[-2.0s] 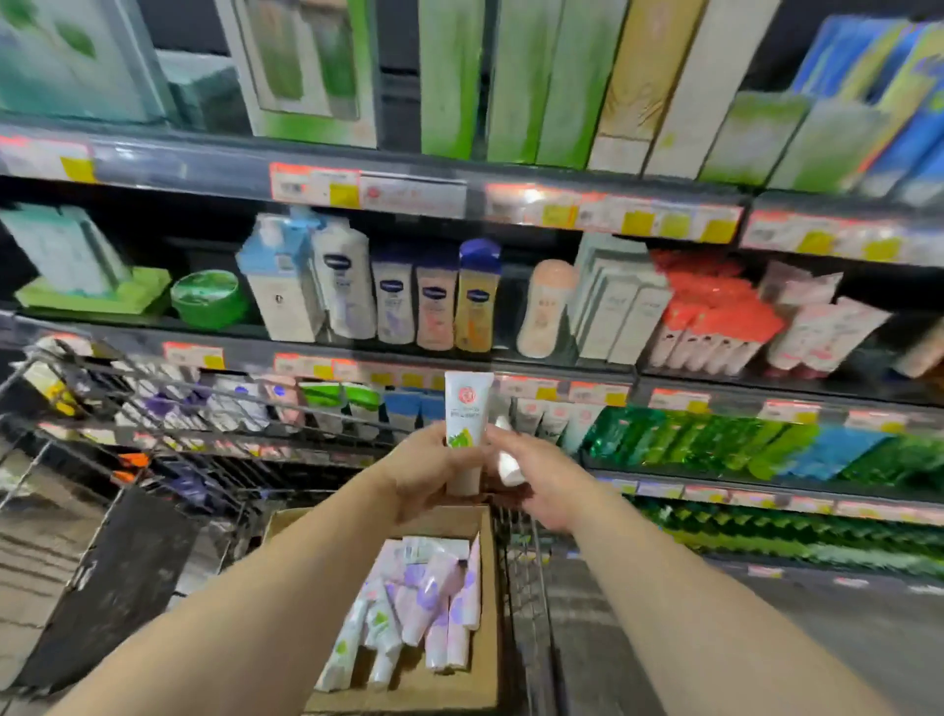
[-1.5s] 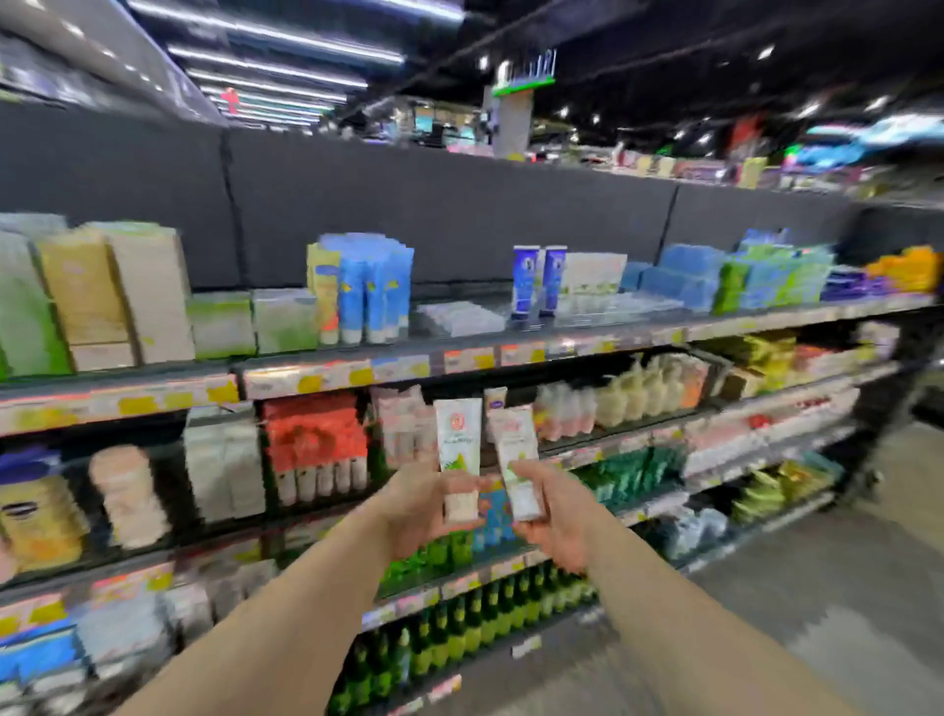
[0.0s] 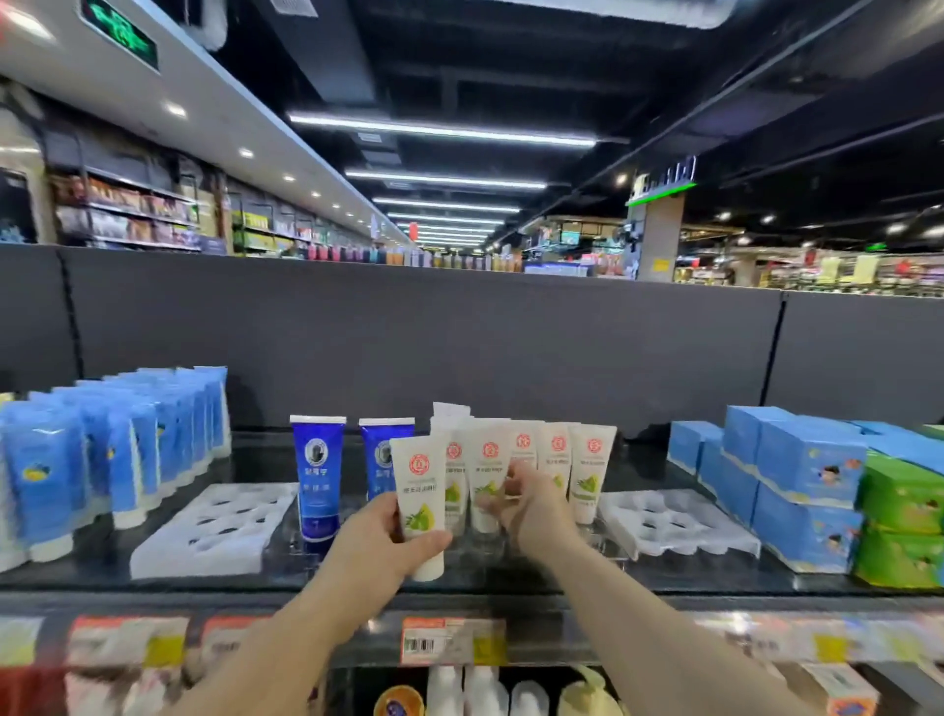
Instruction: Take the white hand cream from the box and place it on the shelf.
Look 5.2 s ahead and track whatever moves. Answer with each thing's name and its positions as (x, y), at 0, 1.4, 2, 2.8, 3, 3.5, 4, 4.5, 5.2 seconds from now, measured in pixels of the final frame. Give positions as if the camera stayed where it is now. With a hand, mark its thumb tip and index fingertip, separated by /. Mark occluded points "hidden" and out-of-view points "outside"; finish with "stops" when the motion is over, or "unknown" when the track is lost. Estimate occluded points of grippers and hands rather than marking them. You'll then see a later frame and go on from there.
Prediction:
white hand cream tube: (420, 499) (489, 478) stops
white hand cream tube: (488, 471) (538, 470) (527, 476) stops
left hand: (447, 531)/(435, 495) (509, 566)/(509, 537) (513, 565)/(505, 547) outside/(236, 674) outside unknown
right hand: (482, 497)/(495, 484) (525, 480)/(535, 472) (519, 495)/(530, 498) (294, 675)/(335, 638) outside unknown

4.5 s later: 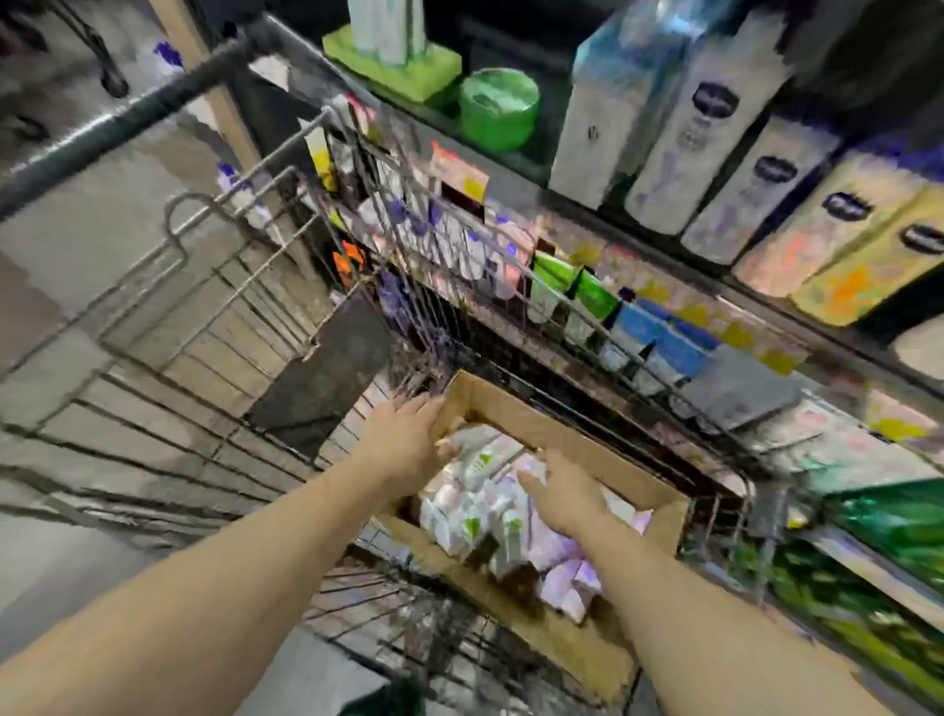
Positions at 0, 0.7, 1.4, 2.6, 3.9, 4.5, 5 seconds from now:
white hand cream tube: hidden (490, 459) (508, 420) hidden hidden hidden hidden
white hand cream tube: hidden (512, 496) (551, 449) hidden hidden hidden hidden
left hand: (460, 434)/(444, 383) (494, 500)/(491, 486) (515, 462)/(507, 457) unknown
right hand: (525, 472)/(537, 455) (506, 429)/(509, 436) (530, 475)/(546, 474) unknown

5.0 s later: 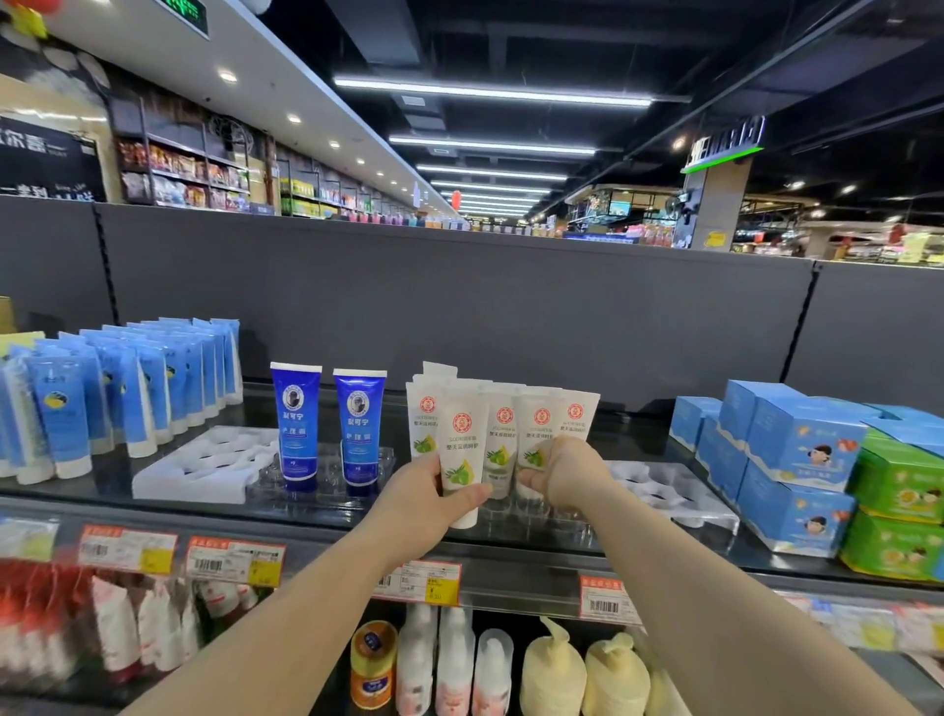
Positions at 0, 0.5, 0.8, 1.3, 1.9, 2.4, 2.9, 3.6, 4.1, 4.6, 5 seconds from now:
white hand cream tube: (462, 449) (514, 429) (537, 437) stops
white hand cream tube: (537, 435) (577, 417) (609, 416) (579, 438) (573, 444) stops
left hand: (485, 484)/(481, 455) (534, 462)/(535, 440) (549, 496)/(535, 480) (527, 497)/(523, 484) (534, 502)/(523, 483) (511, 475)/(497, 455) (85, 658)/(109, 609) unknown
right hand: (520, 472)/(533, 463) (514, 438)/(534, 445) (583, 431)/(602, 446) (561, 457)/(577, 460) (555, 466)/(573, 453) (569, 460)/(596, 457) (199, 593)/(281, 565) outside outside outside outside

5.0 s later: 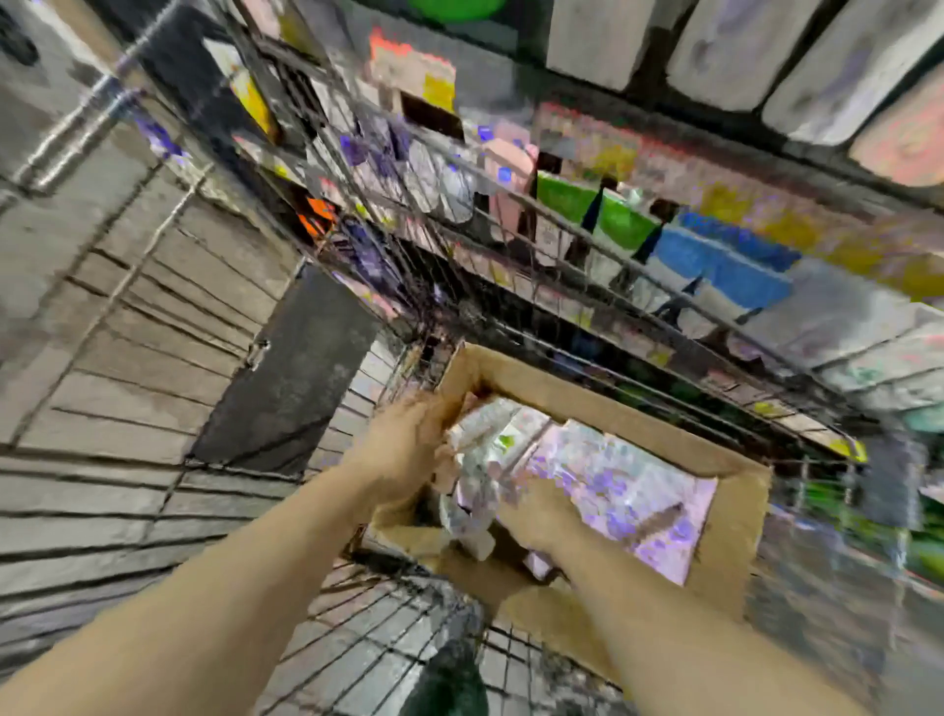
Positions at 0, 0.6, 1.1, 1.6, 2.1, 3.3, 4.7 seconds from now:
white hand cream tube: hidden hidden (415, 417) (438, 417) (773, 324) hidden hidden
white hand cream tube: hidden (516, 419) (515, 434) (528, 439) (888, 367) hidden hidden
left hand: (455, 439)/(447, 395) (468, 431)/(453, 412) (438, 427)/(438, 427) (464, 436)/(461, 426) (790, 402)/(810, 377) unknown
right hand: (499, 502)/(505, 483) (498, 463)/(518, 445) (499, 445)/(529, 442) (511, 465)/(521, 465) (801, 434)/(804, 408) unknown

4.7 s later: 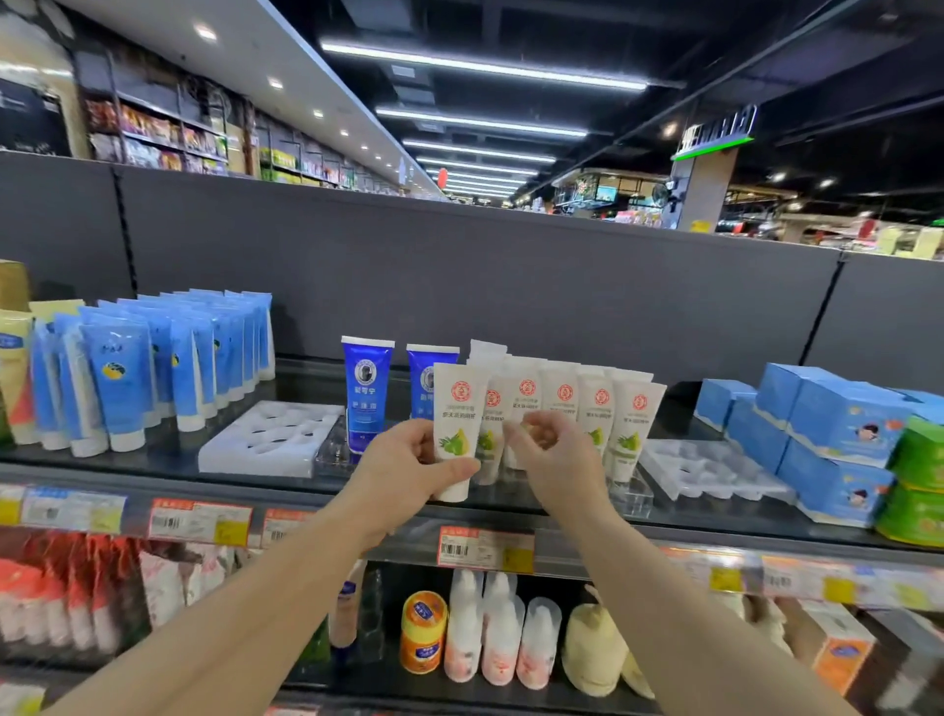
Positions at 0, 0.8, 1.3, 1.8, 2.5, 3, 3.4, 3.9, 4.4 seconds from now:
white hand cream tube: (457, 425) (487, 422) stops
white hand cream tube: (522, 403) (529, 421) (527, 421) (528, 426) stops
left hand: (474, 460)/(463, 427) (484, 496)/(483, 458) (485, 496)/(482, 459) (490, 481)/(482, 452) outside unknown
right hand: (500, 423)/(516, 416) (518, 434)/(528, 425) (517, 438)/(532, 445) (519, 436)/(537, 429) (60, 655)/(159, 570) unknown

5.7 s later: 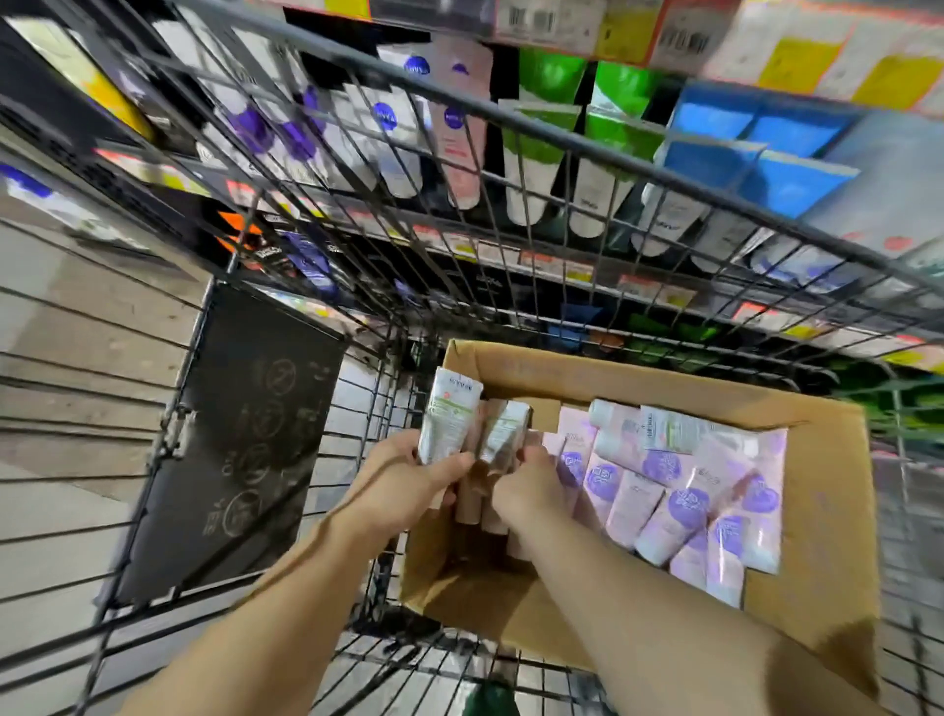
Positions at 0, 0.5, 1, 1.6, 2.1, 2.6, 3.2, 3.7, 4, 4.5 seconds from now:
white hand cream tube: (447, 421) (462, 419) outside hidden hidden hidden hidden hidden hidden hidden
white hand cream tube: (503, 435) (542, 440) outside hidden hidden hidden hidden hidden hidden hidden
left hand: (467, 455)/(470, 451) (487, 470)/(494, 460) outside unknown
right hand: (497, 469)/(517, 448) (532, 473)/(526, 451) outside unknown

